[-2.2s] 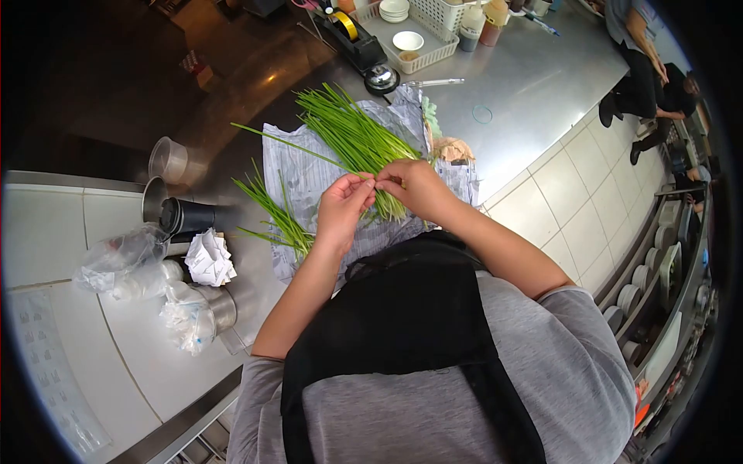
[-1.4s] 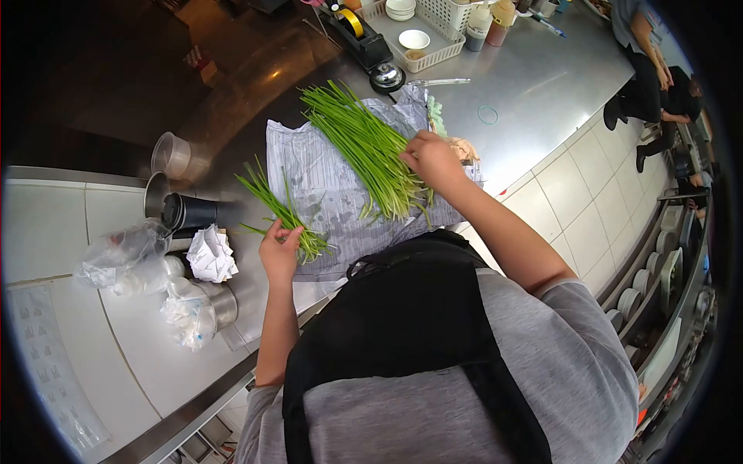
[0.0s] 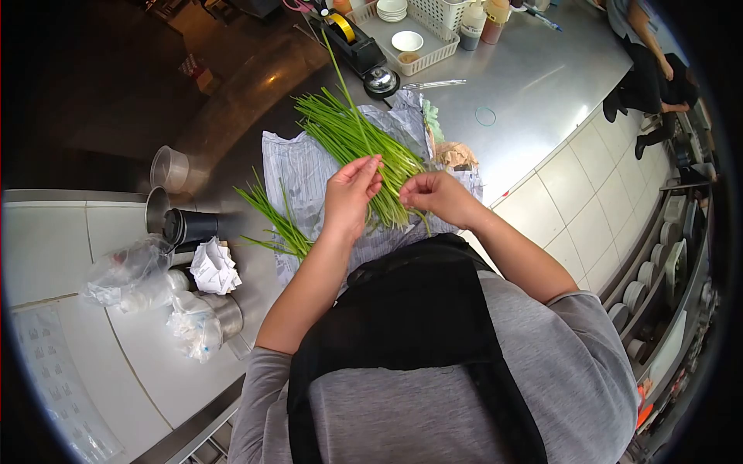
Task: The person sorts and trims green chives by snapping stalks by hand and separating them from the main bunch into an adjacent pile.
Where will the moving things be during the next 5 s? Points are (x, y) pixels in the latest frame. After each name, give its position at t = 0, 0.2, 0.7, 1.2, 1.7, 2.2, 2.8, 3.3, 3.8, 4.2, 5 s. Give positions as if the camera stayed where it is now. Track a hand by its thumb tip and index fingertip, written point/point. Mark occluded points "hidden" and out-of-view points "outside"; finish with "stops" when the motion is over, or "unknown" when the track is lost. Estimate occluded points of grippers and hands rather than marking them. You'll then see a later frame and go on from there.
green chive stalk: (353, 110) (343, 111) (288, 139) (284, 222) hidden hidden hidden hidden hidden hidden hidden
green chive stalk: hidden hidden hidden hidden (356, 153) (347, 162) (352, 166) (367, 161) (404, 141) (392, 154) (327, 146)
left hand: (374, 163)/(379, 159) (369, 161)/(373, 158) (307, 186)/(309, 184) (293, 226)/(287, 227) (383, 167)/(391, 166) (361, 170)/(366, 164) (382, 187)/(380, 177) (390, 194)/(378, 169) (399, 203)/(390, 177) (401, 198)/(401, 186) (358, 179)/(370, 177)
right hand: (404, 200)/(401, 197) (399, 206)/(400, 205) (404, 204)/(406, 203) (397, 156)/(403, 155) (394, 189)/(392, 189) (396, 209)/(394, 206) (397, 195)/(398, 193) (399, 187)/(397, 191) (418, 163)/(413, 165) (415, 169)/(410, 173) (412, 186)/(409, 188)

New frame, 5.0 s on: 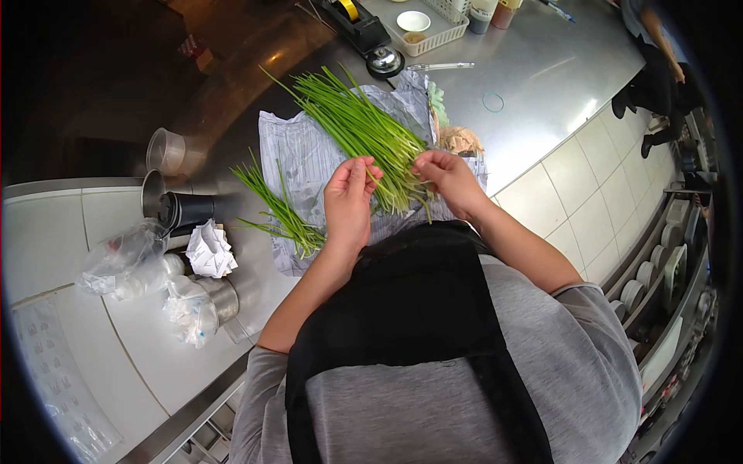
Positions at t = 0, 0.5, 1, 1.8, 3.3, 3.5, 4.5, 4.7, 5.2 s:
green chive stalk: (325, 128) (301, 140) (353, 208) (336, 235) (388, 143) (386, 129) (379, 196) (366, 200) (280, 222)
left hand: (357, 162)/(370, 160) (333, 185)/(344, 181) (336, 246)/(341, 245) (317, 256)/(321, 256) (400, 188)/(400, 189) (398, 190)/(398, 190) (369, 229)/(365, 226) (352, 237)/(349, 234) (294, 240)/(294, 241)
right hand: (414, 171)/(411, 173) (423, 161)/(418, 153) (392, 166)/(369, 155) (418, 147)/(409, 165) (391, 161)/(396, 161) (391, 160)/(393, 154) (392, 154)/(386, 156) (399, 133)/(393, 136) (398, 134)/(399, 127)

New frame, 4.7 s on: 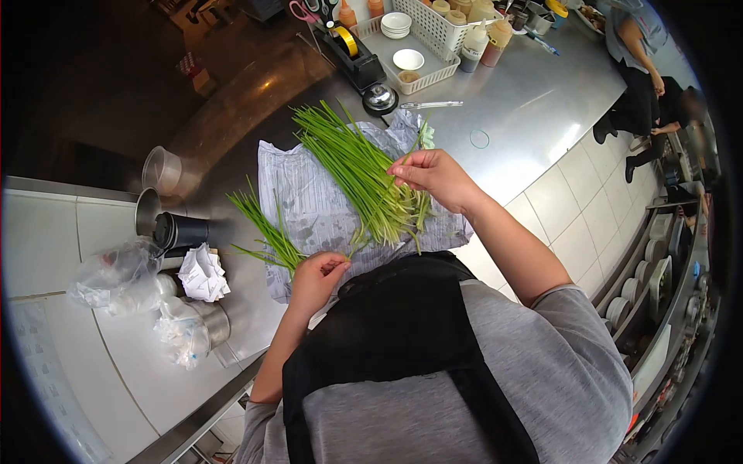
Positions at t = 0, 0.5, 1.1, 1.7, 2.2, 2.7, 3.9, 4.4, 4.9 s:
green chive stalk: (362, 232) (277, 250) hidden hidden hidden hidden hidden hidden hidden
green chive stalk: hidden hidden (358, 174) (337, 190) (324, 178) (325, 195) (284, 206) (260, 236) (284, 246)
left hand: (347, 267)/(345, 263) (290, 268)/(290, 269) (341, 217)/(344, 212) (376, 197)/(381, 195) (363, 193)/(369, 191) (346, 197)/(356, 195) (313, 207)/(319, 208) (291, 236)/(296, 238) (305, 270)/(303, 271)
right hand: (395, 171)/(390, 173) (392, 170)/(392, 163) (392, 192)/(389, 190) (397, 188)/(392, 190) (412, 185)/(410, 187) (416, 194)/(414, 185) (416, 195)/(418, 191) (416, 199)/(408, 191) (387, 196)/(377, 187)

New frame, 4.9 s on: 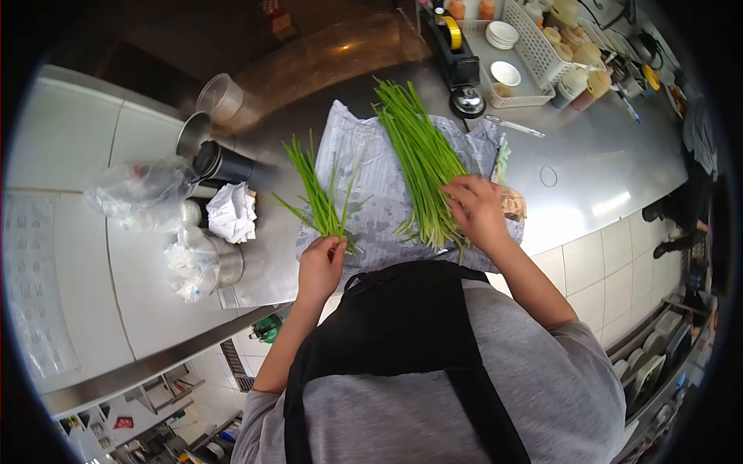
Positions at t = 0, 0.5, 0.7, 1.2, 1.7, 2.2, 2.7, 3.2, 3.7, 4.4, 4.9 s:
green chive stalk: (331, 215) (369, 213) (373, 221) (316, 214) hidden hidden hidden hidden hidden hidden hidden
green chive stalk: hidden hidden hidden hidden hidden (432, 170) (410, 149) (391, 180) stops
green chive leaf: hidden hidden hidden hidden hidden hidden hidden (422, 108) (494, 136) (378, 150) (330, 173)
left hand: (344, 245)/(341, 244) (354, 247)/(351, 243) (350, 253)/(348, 249) (326, 230)/(310, 220) (329, 227)/(303, 211) (429, 204)/(430, 199) (432, 199)/(435, 197) (426, 198)/(431, 198) (419, 197)/(421, 204) (417, 184)/(430, 186) (365, 207)/(364, 196)
right hand: (453, 202)/(447, 190) (415, 170)/(402, 159) (416, 182)/(408, 178) (485, 200)/(480, 193) (452, 203)/(458, 197) (462, 206)/(460, 208) (443, 209)/(441, 208) (454, 200)/(450, 199) (497, 186)/(490, 184) (451, 222)/(448, 222) (478, 211)/(480, 202)

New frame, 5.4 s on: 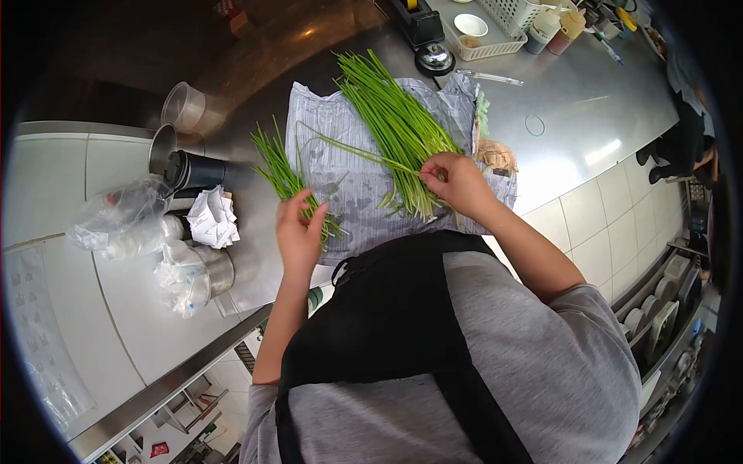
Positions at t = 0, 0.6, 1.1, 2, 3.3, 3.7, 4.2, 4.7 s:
green chive stalk: (362, 152) (370, 155) (379, 166) (379, 140) (397, 162) (406, 158) (404, 178) (362, 208)
left hand: (325, 208)/(302, 189) (392, 160)/(396, 161) (402, 171)/(404, 173) (408, 175)/(410, 179) (398, 166)/(406, 164) (412, 178)/(418, 177) (406, 198)/(409, 197) (365, 212)/(367, 208)
right hand: (427, 178)/(427, 174) (448, 178)/(444, 181) (473, 179)/(473, 175) (451, 178)/(447, 175) (425, 197)/(426, 193) (458, 139)/(454, 129) (426, 153)/(421, 142) (445, 166)/(434, 167)

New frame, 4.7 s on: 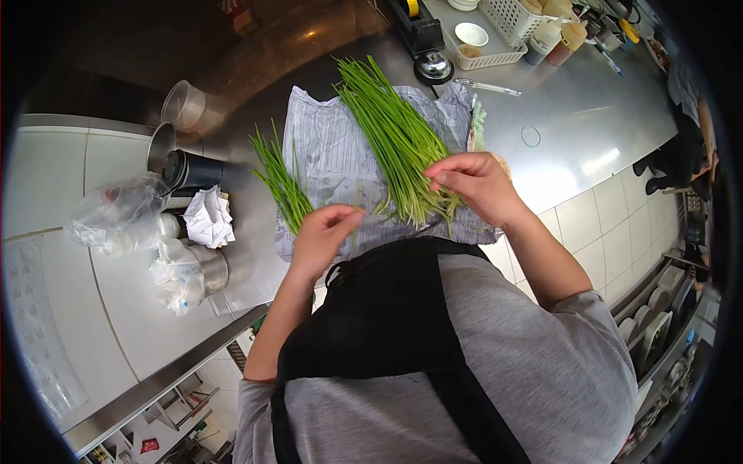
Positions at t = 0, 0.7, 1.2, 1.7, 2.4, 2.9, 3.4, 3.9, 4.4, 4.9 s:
green chive stalk: (355, 215) (288, 198) hidden hidden hidden hidden hidden hidden hidden hidden
green chive stalk: hidden hidden (406, 152) (394, 174) (389, 186) (359, 175) (391, 194) (384, 177) (401, 190) (397, 205)
left hand: (358, 218)/(360, 215) (295, 212)/(284, 202) (405, 173)/(411, 176) (390, 175)/(394, 177) (393, 190)/(397, 191) (368, 196)/(372, 194) (387, 189)/(393, 188) (389, 189)/(395, 178) (392, 216)/(398, 200) (388, 226)/(393, 212)
right hand: (438, 177)/(427, 177) (426, 172)/(432, 170) (422, 168)/(420, 169) (450, 159)/(445, 161) (412, 195)/(413, 193) (442, 181)/(447, 166) (404, 215)/(404, 207) (471, 183)/(469, 175) (429, 177)/(421, 166) (416, 194)/(411, 181)

